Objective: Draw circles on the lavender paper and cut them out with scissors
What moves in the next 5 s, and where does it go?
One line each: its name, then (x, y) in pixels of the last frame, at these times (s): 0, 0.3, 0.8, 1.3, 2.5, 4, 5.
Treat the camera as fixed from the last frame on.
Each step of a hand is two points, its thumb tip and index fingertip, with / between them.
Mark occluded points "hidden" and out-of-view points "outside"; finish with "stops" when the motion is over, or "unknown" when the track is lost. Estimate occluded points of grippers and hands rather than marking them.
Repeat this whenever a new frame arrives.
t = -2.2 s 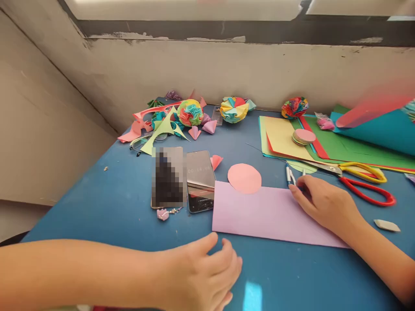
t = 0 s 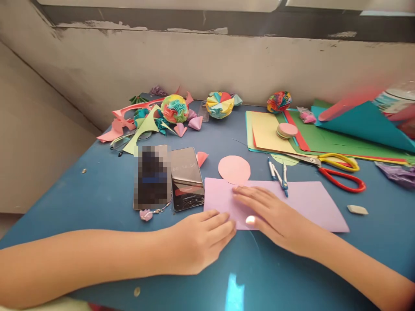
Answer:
blue and silver drawing compass: (281, 178) (282, 173) (279, 172) (280, 173) (245, 195) (225, 191) (219, 194)
left hand: (226, 244)/(238, 233) (220, 239)/(239, 231) (223, 241)/(239, 236) (226, 243)/(239, 235) (227, 237)/(224, 222) (210, 203)/(214, 188) (224, 246)/(211, 228)
right hand: (250, 216)/(234, 196) (278, 179)/(289, 170) (284, 184)/(281, 178) (280, 181)/(278, 178) (268, 196)/(263, 190) (241, 198)/(238, 192) (242, 199)/(232, 194)

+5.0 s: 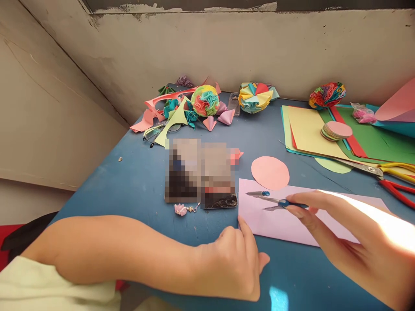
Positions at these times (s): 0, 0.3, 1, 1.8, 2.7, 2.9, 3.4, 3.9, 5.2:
blue and silver drawing compass: (274, 201) (272, 216) (268, 218) (270, 221) (282, 213) (285, 246) (275, 226) (271, 235) (264, 215)
left hand: (266, 255)/(248, 233) (267, 263)/(248, 238) (261, 269)/(247, 241) (268, 267)/(252, 238) (260, 273)/(243, 238) (254, 299)/(238, 256) (252, 263)/(244, 234) (253, 272)/(264, 254) (255, 272)/(251, 244)
right hand: (305, 211)/(292, 204) (313, 218)/(287, 207) (308, 225)/(277, 211) (302, 216)/(275, 213) (308, 207)/(290, 204) (312, 231)/(291, 232) (299, 223)/(281, 222) (307, 232)/(284, 232) (288, 209)/(273, 207)

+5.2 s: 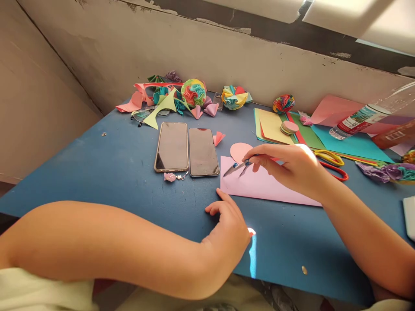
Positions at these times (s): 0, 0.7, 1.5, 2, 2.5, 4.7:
blue and silver drawing compass: (239, 167) (242, 159) (238, 163) (251, 159) (261, 174) (241, 173)
left hand: (232, 229)/(229, 208) (232, 228)/(228, 209) (233, 228)/(226, 207) (233, 230)/(240, 215) (233, 226)/(244, 213) (164, 149)/(155, 165)
right hand: (254, 157)/(245, 161) (257, 151)/(258, 158) (254, 150)/(252, 158) (274, 148)/(270, 154) (275, 173)/(308, 180) (250, 158)/(279, 181)

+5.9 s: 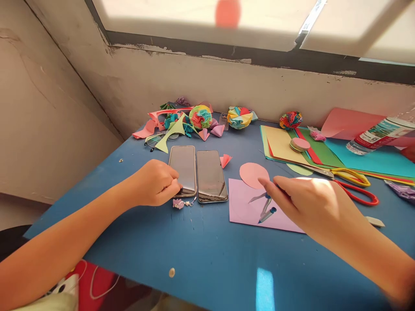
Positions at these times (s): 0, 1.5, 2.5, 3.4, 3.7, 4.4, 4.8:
blue and silver drawing compass: hidden (308, 189) (295, 195) (302, 203) (299, 200) (303, 184) (331, 213)
left hand: (177, 181)/(158, 186) (178, 181)/(157, 191) (177, 180)/(157, 190) (177, 176)/(166, 191) (222, 261)/(224, 259) (276, 254)/(278, 244) (285, 254)/(278, 236)

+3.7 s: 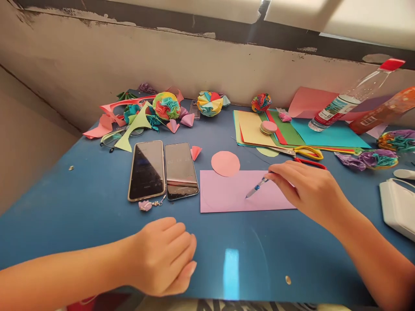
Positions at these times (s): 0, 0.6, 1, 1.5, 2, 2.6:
blue and silver drawing compass: (258, 186) (264, 168) (283, 193) (269, 188) (257, 183) (283, 191)
left hand: (185, 258)/(189, 253) (242, 234)/(245, 225) (248, 234)/(244, 219) (247, 234)/(241, 218) (243, 234)/(242, 218) (250, 235)/(241, 217)
right hand: (270, 176)/(270, 179) (277, 154)/(293, 168) (295, 185)/(321, 213) (264, 188)/(259, 188) (255, 155)/(271, 173) (278, 167)/(303, 190)

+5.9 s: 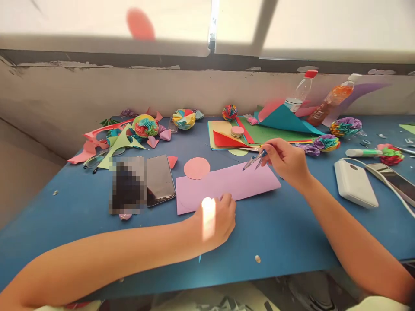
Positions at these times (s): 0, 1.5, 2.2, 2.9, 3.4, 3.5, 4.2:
blue and silver drawing compass: (256, 160) (254, 171) (257, 167) (256, 164) (264, 165) (265, 166) (256, 173)
right hand: (264, 145)/(262, 149) (262, 158)/(257, 158) (267, 156)/(262, 157) (263, 154)/(263, 155) (267, 153)/(273, 157) (267, 153)/(274, 158) (261, 160)/(260, 164)

